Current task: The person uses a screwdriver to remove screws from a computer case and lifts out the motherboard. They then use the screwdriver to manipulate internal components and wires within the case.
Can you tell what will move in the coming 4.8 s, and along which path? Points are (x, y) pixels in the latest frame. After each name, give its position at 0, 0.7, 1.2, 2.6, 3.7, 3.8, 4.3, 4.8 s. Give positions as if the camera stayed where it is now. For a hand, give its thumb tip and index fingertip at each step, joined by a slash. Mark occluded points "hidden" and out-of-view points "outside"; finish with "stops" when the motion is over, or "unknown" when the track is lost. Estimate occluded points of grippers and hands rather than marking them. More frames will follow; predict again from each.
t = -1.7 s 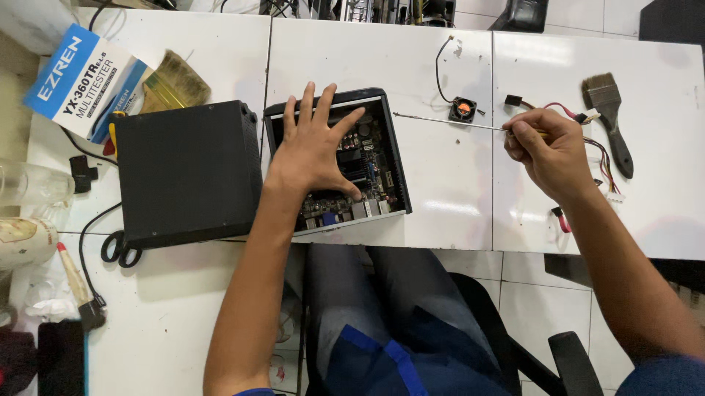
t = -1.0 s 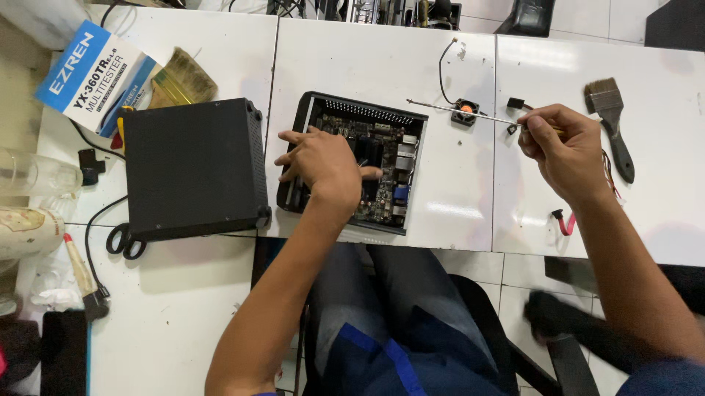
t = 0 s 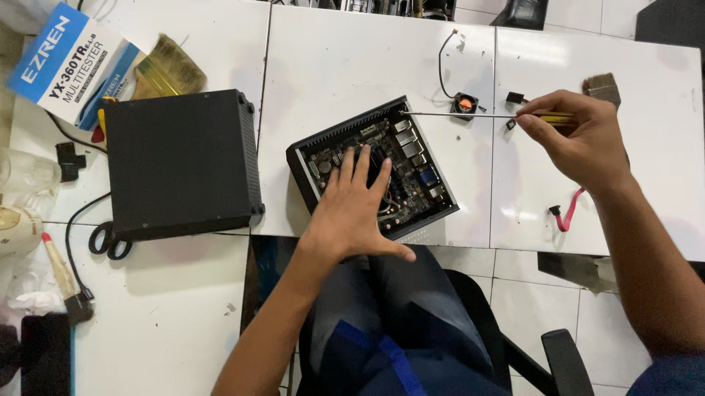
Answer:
open black computer case with motherboard: (372, 176) (378, 180) (378, 180) (382, 192) (385, 189) stops
long yellow-handled screwdriver: (491, 116) (484, 119) (488, 122) (498, 124) (506, 133) (507, 134) (513, 139) (516, 140)
left hand: (413, 257)/(387, 156) (434, 234)/(399, 168) (444, 237)/(397, 162) (398, 211)/(335, 174) (405, 205)/(340, 171) (405, 203)/(340, 172) (406, 200)/(340, 168) (409, 205)/(356, 158)
right hand: (520, 117)/(520, 116) (512, 122)/(514, 118) (517, 123)/(518, 120) (529, 123)/(528, 123) (538, 134)/(539, 131) (536, 136)/(540, 133) (543, 138)/(548, 138) (546, 139)/(550, 138)

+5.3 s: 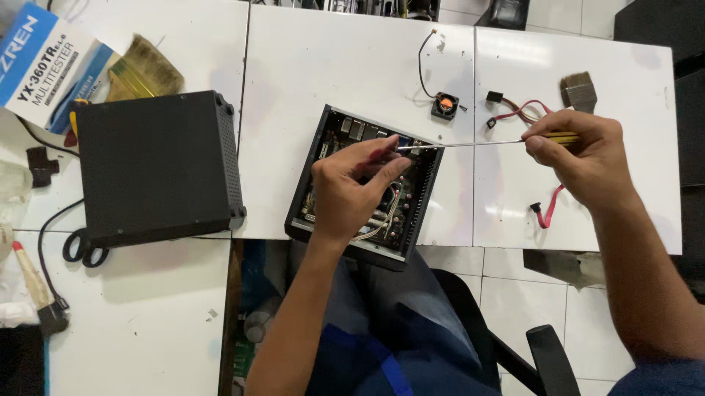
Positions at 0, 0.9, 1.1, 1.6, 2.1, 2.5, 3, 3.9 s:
open black computer case with motherboard: (366, 186) (366, 186) (364, 183) (348, 172) (342, 169) stops
long yellow-handled screwdriver: (493, 143) (513, 133) (516, 131) (444, 98) (424, 89) (412, 91) (408, 82) (405, 91)
left hand: (404, 161)/(393, 138) (286, 108)/(280, 90) (399, 243)/(405, 167) (416, 239)/(386, 158) (399, 238)/(379, 157) (393, 231)/(377, 158) stops
right hand: (527, 140)/(529, 138) (544, 134)/(547, 131) (541, 138)/(545, 128) (455, 100)/(451, 92) (431, 83)/(426, 80) (418, 84)/(414, 83) (411, 77)/(410, 74) (407, 84)/(405, 80)

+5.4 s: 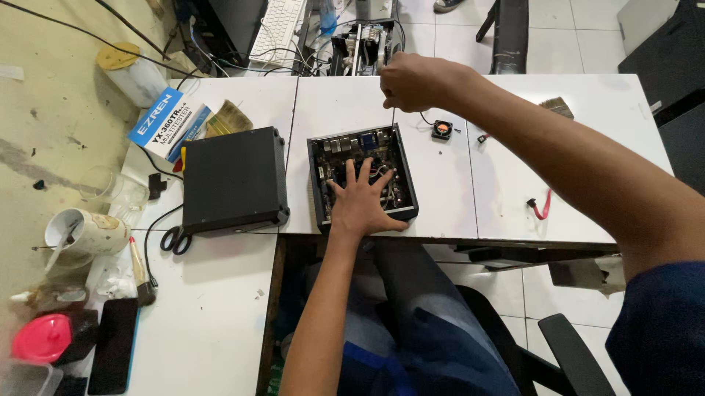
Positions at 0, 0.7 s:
right hand: (387, 107)/(402, 103) (398, 90)/(396, 90)

